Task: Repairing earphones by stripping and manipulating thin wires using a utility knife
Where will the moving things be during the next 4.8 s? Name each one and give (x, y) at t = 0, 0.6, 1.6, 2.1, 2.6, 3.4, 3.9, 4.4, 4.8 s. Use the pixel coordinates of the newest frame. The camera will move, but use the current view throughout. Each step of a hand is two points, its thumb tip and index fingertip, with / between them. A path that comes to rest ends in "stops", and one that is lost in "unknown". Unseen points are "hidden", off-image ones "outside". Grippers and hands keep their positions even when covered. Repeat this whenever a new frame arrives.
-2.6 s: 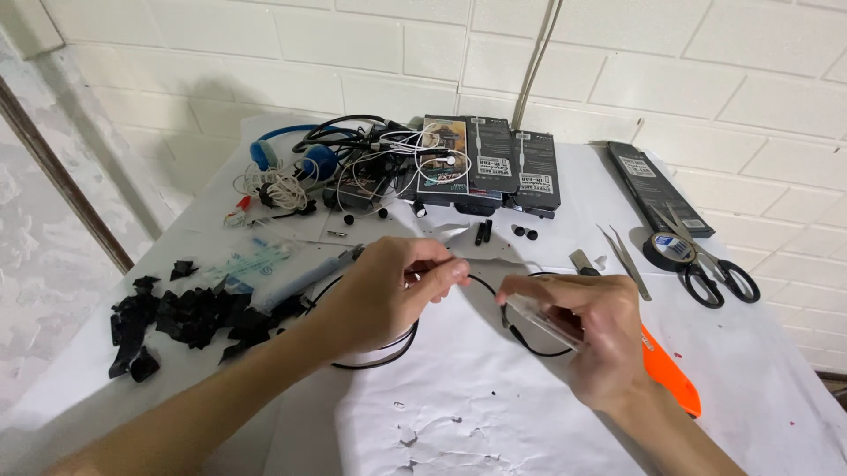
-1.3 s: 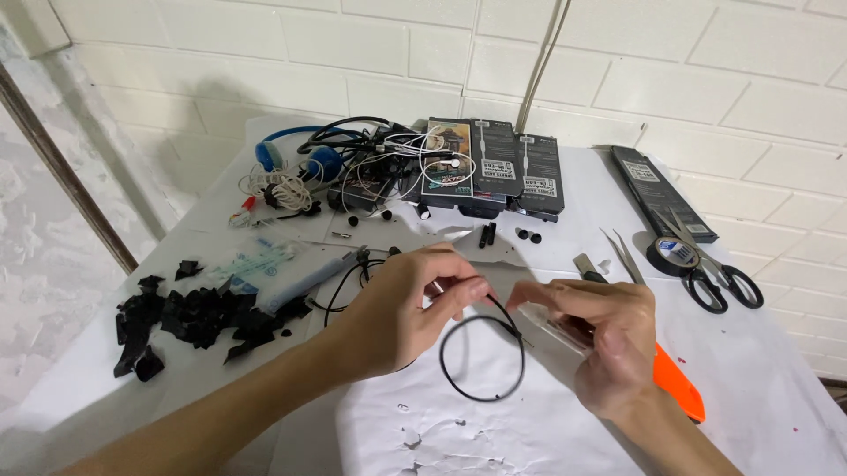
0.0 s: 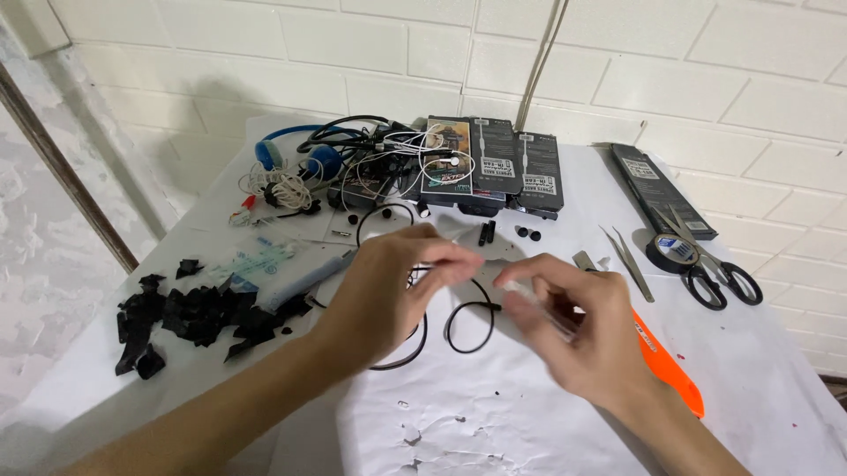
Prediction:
black audio cable with jack plug: (430, 297) (429, 314) (461, 358) (461, 289) (460, 294) (448, 290) (429, 309) (462, 271) (460, 292)
small clear spray bottle: (545, 308) (539, 319) (526, 321) (531, 305) (525, 271) (537, 307) (536, 296) (526, 296) (550, 307)
left hand: (463, 276)/(478, 263) (462, 270)/(475, 287) (503, 321)/(515, 286) (478, 295)/(492, 285) (469, 274)/(478, 291) (462, 263)/(472, 283) (455, 265)/(475, 272) (486, 294)/(490, 258) (472, 286)/(476, 292)
right hand: (513, 298)/(500, 297) (578, 303)/(501, 311) (489, 322)/(494, 334) (513, 304)/(541, 334) (524, 266)/(504, 263) (585, 265)/(500, 297) (491, 292)/(499, 280) (480, 300)/(500, 281) (588, 273)/(507, 286)

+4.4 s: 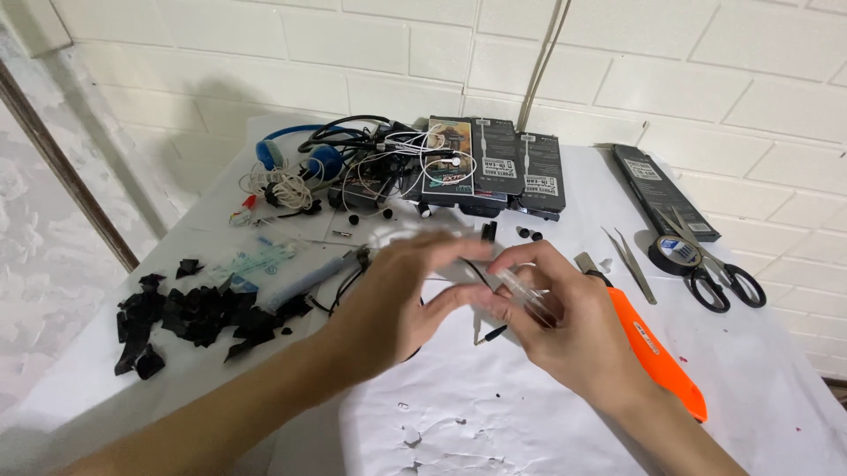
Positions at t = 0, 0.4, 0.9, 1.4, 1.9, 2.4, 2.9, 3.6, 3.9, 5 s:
black audio cable with jack plug: (463, 271) (460, 292) (457, 297) (440, 305) (425, 316) (429, 315) (423, 316) (426, 314) (429, 311) (413, 320)
small clear spray bottle: (527, 296) (552, 307) (553, 323) (553, 323) (545, 327) (551, 317) (678, 260) hidden hidden hidden
left hand: (487, 294)/(491, 258) (473, 286)/(477, 292) (476, 283)/(475, 308) (469, 278)/(469, 302) (460, 269)/(460, 294) (459, 267)/(459, 293) (458, 271)/(459, 291) (459, 270)/(462, 292) (462, 270)/(461, 292) (447, 259)/(469, 243)
right hand: (480, 300)/(501, 281) (591, 274)/(509, 286) (613, 291)/(507, 310) (604, 280)/(509, 310) (586, 290)/(502, 321) (564, 277)/(503, 292) (664, 270)/(678, 274) (546, 268)/(549, 281) (516, 298)/(510, 294) (691, 238)/(705, 249)

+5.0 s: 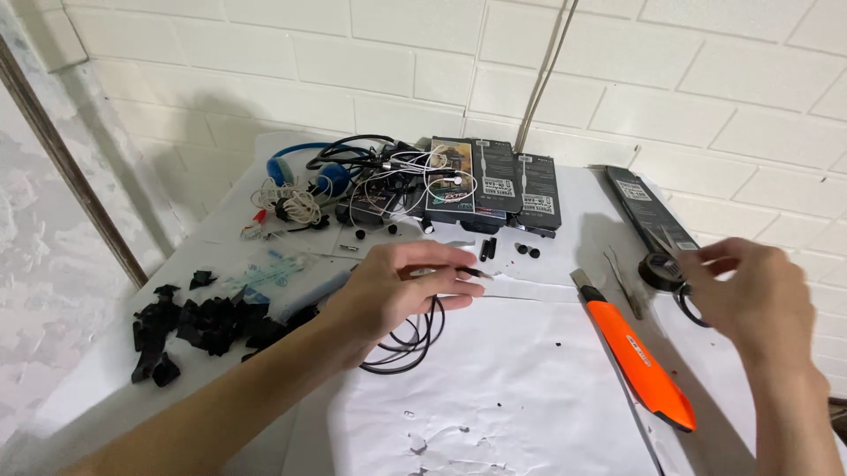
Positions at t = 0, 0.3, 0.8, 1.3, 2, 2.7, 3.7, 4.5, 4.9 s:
black audio cable with jack plug: (423, 333) (423, 331) (425, 331) (424, 325) (363, 295) (374, 256) (390, 321) (425, 334) (436, 339)
light blue craft knife: (315, 294) (315, 294) (315, 294) (315, 294) hidden hidden hidden (509, 238) (499, 261)
scrap of black tape: hidden hidden hidden hidden (301, 320) hidden (444, 384) (448, 393) (448, 393)
left hand: (457, 276)/(476, 260) (456, 259)/(472, 256) (478, 277)/(474, 265) (470, 272)/(476, 259) (335, 121)/(356, 131) (371, 161)/(377, 169) (335, 142)/(356, 161) (453, 249)/(459, 232) (456, 260)/(468, 245)
right hand: (684, 258)/(697, 268) (699, 290)/(714, 281) (643, 292)/(665, 313) (647, 282)/(672, 292) (620, 274)/(632, 279) (346, 306)/(314, 295) (466, 301)/(476, 280) (511, 260)/(503, 251) (519, 265)/(478, 280)

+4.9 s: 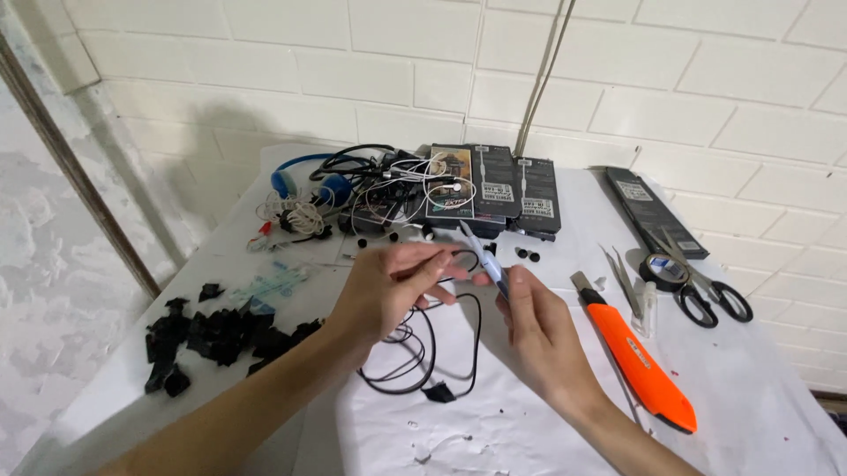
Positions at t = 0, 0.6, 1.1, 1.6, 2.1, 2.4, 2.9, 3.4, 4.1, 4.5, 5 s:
black audio cable with jack plug: (430, 344) (430, 355) (431, 359) (432, 359) (433, 361) (434, 361) (433, 361) (434, 359) (444, 360) stops
light blue craft knife: (490, 267) (460, 288) (470, 281) (493, 287) (475, 298) (485, 281) (484, 286) (482, 283) (479, 284) (495, 284) (482, 294)
left hand: (448, 267)/(460, 252) (453, 280)/(462, 266) (455, 271)/(460, 262) (459, 281)/(469, 276) (459, 286)/(468, 283) (462, 289)/(471, 270) (458, 280)/(472, 287) (466, 285)/(476, 291) (458, 273)/(472, 302) (469, 282)/(479, 276) (468, 287)/(473, 293)
right hand: (509, 271)/(471, 286) (480, 293)/(465, 301) (482, 291)/(463, 275) (501, 278)/(476, 297) (486, 296)/(463, 280) (497, 287)/(471, 268) (495, 291)/(473, 270) (494, 289)/(475, 272) (496, 291)/(478, 273) (505, 280)/(479, 274) (479, 303)/(467, 274)

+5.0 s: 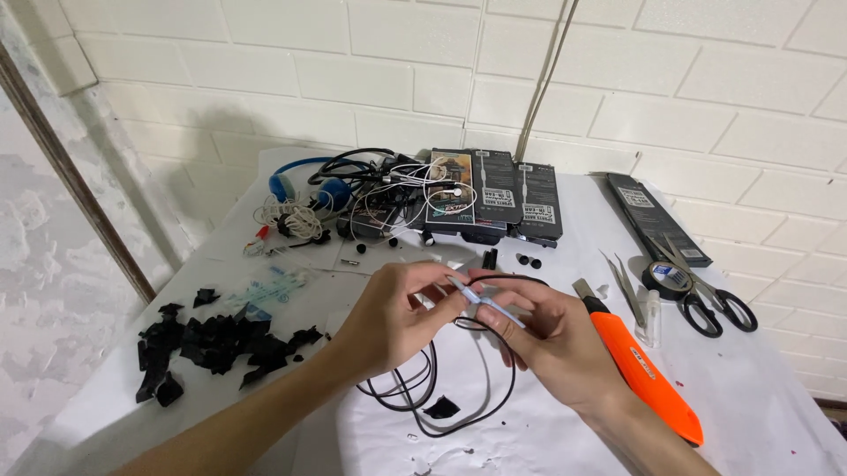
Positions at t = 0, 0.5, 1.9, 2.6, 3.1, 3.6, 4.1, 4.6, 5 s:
black audio cable with jack plug: (450, 370) (451, 371) (441, 369) (432, 361) (448, 334) (452, 368) (466, 376) (447, 369) (461, 364)
light blue craft knife: (484, 303) (514, 276) (502, 274) (528, 289) (534, 295) (495, 302) (510, 304) (521, 292) (514, 305)
left hand: (470, 295)/(475, 301) (474, 294)/(479, 293) (472, 292)/(475, 290) (467, 276)/(470, 301) (469, 284)/(447, 332) (479, 316)/(473, 325) (480, 310)/(474, 327) (468, 317)/(456, 328) (480, 286)/(439, 292)
right hand: (481, 312)/(469, 281) (517, 286)/(497, 278) (517, 287)/(491, 288) (530, 275)/(506, 306) (536, 271)/(511, 302) (505, 297)/(491, 337) (514, 288)/(497, 326) (526, 278)/(506, 312) (512, 290)/(498, 323)

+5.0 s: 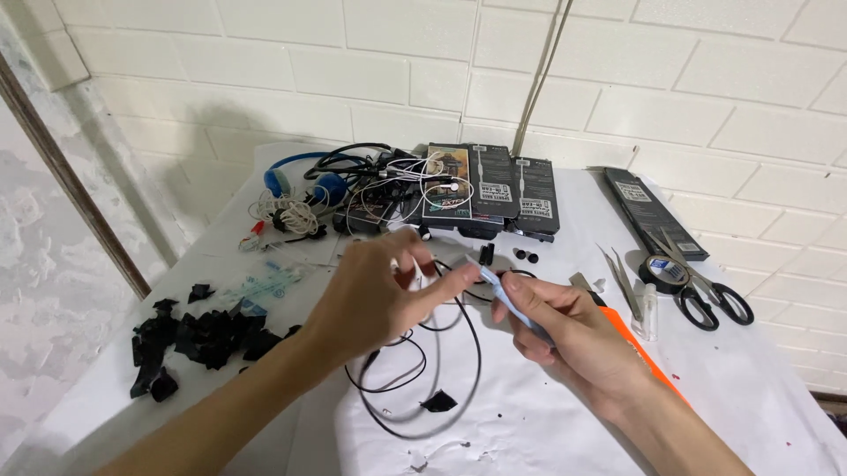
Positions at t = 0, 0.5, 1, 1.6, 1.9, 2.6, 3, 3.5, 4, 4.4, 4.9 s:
black audio cable with jack plug: (457, 357) (443, 365) (423, 365) (440, 372) (420, 371) (426, 370) (439, 364) (435, 350) (458, 339) (483, 318) (473, 338)
light blue craft knife: (510, 299) (519, 292) (512, 292) (531, 281) (506, 310) (518, 302) (536, 288) (548, 256) (597, 234) (636, 228) (577, 242)
thin-wired black earphones: (386, 361) (386, 361) (386, 361) (386, 361) (386, 361) (386, 361) (386, 361) (416, 316) (394, 314) (340, 274) (339, 278)
left hand: (475, 279)/(435, 286) (470, 314)/(447, 334) (467, 305)/(456, 317) (459, 311)/(444, 328) (480, 313)/(475, 326) (478, 345)/(466, 362) (476, 384)/(470, 391) (422, 248)/(428, 270) (398, 311)/(410, 288) (352, 239)/(366, 221) (396, 275)/(408, 237)
right hand: (508, 283)/(494, 316) (521, 269)/(500, 308) (517, 275)/(498, 311) (530, 265)/(508, 296) (500, 289)/(489, 325) (514, 274)/(495, 298) (531, 262)/(506, 275) (541, 275)/(518, 290) (583, 242)/(569, 257) (625, 232)/(619, 246) (564, 264)/(541, 274)

